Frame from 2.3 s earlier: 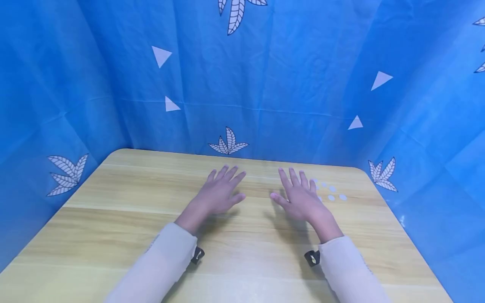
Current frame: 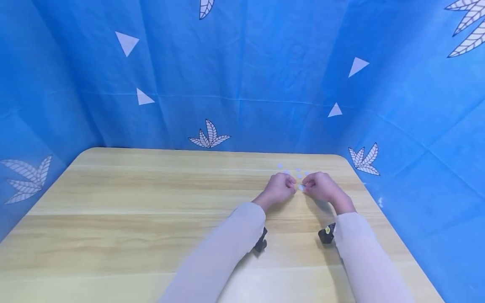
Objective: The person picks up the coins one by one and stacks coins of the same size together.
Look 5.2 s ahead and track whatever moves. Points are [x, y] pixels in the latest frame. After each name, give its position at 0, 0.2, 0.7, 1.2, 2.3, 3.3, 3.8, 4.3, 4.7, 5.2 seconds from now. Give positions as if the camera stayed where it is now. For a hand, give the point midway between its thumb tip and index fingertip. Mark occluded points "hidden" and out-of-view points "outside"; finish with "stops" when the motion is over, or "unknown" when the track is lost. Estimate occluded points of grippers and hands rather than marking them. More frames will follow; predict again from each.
silver coin: [302, 187] [301, 187] [300, 189] [298, 192] [290, 201] [269, 205] [258, 205] [249, 205] stops
left hand: [294, 188] [294, 189] [296, 190] [295, 193] [287, 202] [265, 207] [255, 206] [245, 207] stops
right hand: [302, 188] [301, 188] [300, 189] [299, 193] [291, 202] [269, 208] [258, 207] [250, 207] stops

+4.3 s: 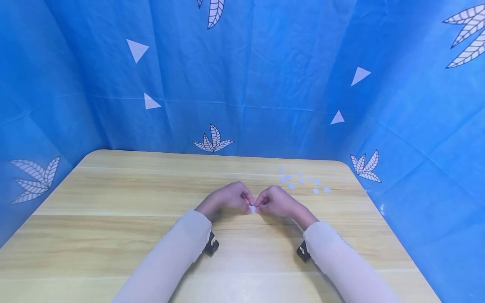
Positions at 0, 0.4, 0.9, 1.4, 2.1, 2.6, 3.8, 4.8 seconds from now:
right hand: [253, 211] [252, 211] [252, 211] [261, 202] [288, 183] [290, 186] [288, 187] [287, 189]

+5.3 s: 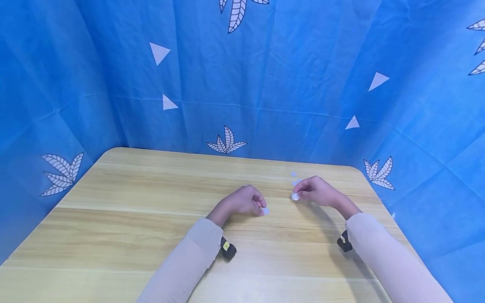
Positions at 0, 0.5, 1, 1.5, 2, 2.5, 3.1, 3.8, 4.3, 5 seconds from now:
silver coin: [296, 196] [287, 202] [276, 209] [271, 211] [268, 210] stops
right hand: [294, 195] [286, 201] [273, 207] [269, 210] [269, 209] [267, 208] [268, 208] [265, 213] [265, 213] [269, 208]

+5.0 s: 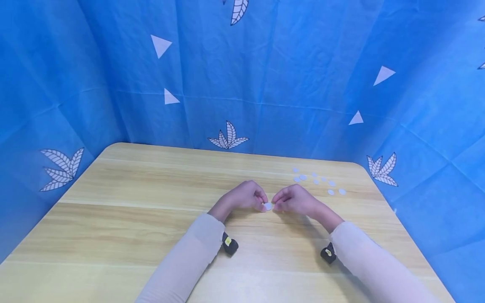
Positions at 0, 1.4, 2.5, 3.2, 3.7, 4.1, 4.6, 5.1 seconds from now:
right hand: [272, 205] [320, 185] [341, 190] [339, 193] [339, 191] [339, 192] [340, 189] [342, 186]

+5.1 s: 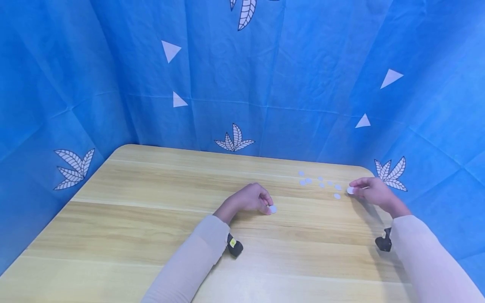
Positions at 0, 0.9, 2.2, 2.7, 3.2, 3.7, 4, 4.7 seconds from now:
silver coin: [351, 190] [333, 188] [301, 202] [293, 207] [288, 209] [282, 208] [279, 207] [275, 207]
right hand: [349, 189] [331, 187] [298, 201] [291, 206] [286, 207] [281, 207] [279, 206] [275, 207]

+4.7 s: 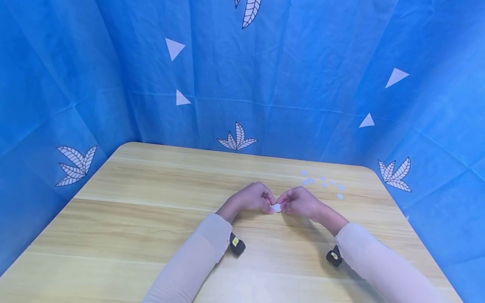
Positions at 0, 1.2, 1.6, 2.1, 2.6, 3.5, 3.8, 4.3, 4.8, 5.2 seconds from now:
right hand: [278, 207] [278, 206] [278, 206] [280, 205] [289, 203] [325, 189] [332, 185] [341, 184] [340, 186] [339, 187]

